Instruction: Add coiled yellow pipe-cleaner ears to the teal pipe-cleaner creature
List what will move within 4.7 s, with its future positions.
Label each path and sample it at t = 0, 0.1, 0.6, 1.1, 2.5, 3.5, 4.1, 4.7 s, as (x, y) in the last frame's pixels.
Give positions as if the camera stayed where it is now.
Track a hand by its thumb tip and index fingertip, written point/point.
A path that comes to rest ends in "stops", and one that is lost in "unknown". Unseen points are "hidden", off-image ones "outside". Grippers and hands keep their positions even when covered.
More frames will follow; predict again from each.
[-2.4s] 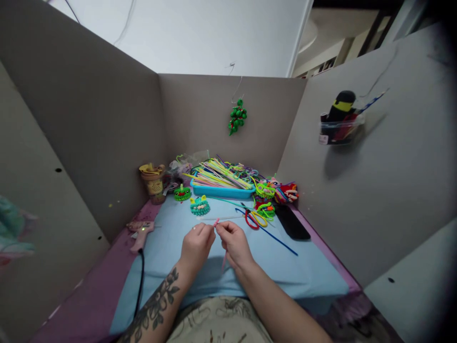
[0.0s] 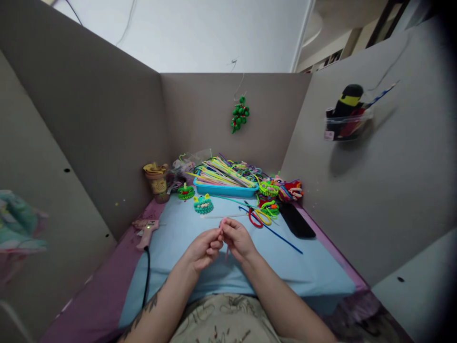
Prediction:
pink pipe cleaner: (226, 238) (225, 238) (222, 233) (228, 240) (222, 230) stops
left hand: (223, 230)/(221, 234) (222, 227)/(220, 233) (214, 229)/(216, 233) (216, 225)/(219, 219) (220, 228)/(218, 239) (219, 231)/(216, 233) (220, 229)/(219, 230) (220, 234)/(216, 235)

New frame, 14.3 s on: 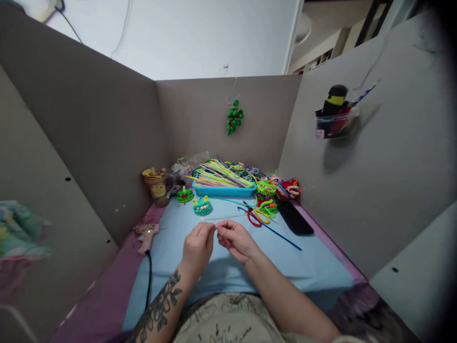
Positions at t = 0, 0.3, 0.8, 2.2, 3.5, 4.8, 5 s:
left hand: (213, 230)/(217, 230) (214, 226)/(214, 232) (221, 239)/(220, 239) (220, 230)/(221, 232) (217, 228)/(219, 232) (220, 229)/(216, 236) (220, 235)/(217, 239)

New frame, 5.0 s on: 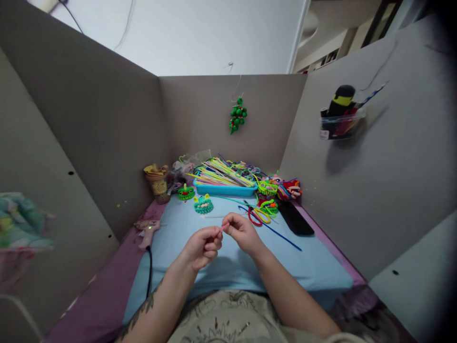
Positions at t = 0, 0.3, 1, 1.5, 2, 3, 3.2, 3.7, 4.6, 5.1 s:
pink pipe cleaner: (223, 229) (225, 227) (227, 230) (223, 225) (226, 231) (223, 220) (221, 220) (216, 224) (221, 230) (218, 226)
left hand: (222, 232)/(218, 237) (223, 229)/(223, 232) (225, 236)/(221, 240) (222, 229)/(224, 235) (226, 237)/(222, 241) (222, 225)/(223, 220) (222, 224)/(223, 220) (218, 226)/(215, 225) (224, 232)/(223, 240) (221, 230)/(220, 240)
right hand: (222, 225)/(224, 228) (224, 223)/(227, 227) (226, 227)/(228, 232) (225, 222)/(226, 226) (226, 226)/(227, 230) (229, 218)/(229, 229) (223, 219)/(223, 231) (219, 221)/(218, 222) (219, 222)/(222, 227) (218, 227)/(216, 226)

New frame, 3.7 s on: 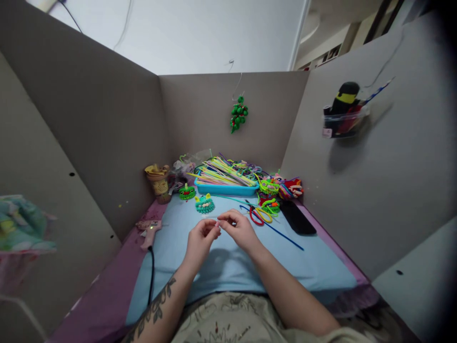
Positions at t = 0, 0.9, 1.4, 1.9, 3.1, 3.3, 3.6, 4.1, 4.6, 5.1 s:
pink pipe cleaner: (218, 224) (223, 231) (220, 226) (222, 223) (208, 232) (208, 233) (209, 233) (214, 222) stops
left hand: (220, 227)/(217, 225) (226, 233)/(225, 240) (223, 231)/(222, 240) (222, 228)/(224, 233) (206, 227)/(207, 225) (205, 227)/(207, 225) (206, 227)/(208, 225) (212, 228)/(213, 226) (211, 222)/(213, 228) (215, 225)/(216, 230)
right hand: (221, 221)/(220, 222) (221, 222)/(224, 227) (220, 227)/(218, 227) (222, 222)/(222, 225) (218, 229)/(216, 231) (218, 229)/(216, 231) (218, 230)/(217, 231) (216, 218)/(214, 221) (212, 211)/(207, 216) (210, 221)/(211, 224)

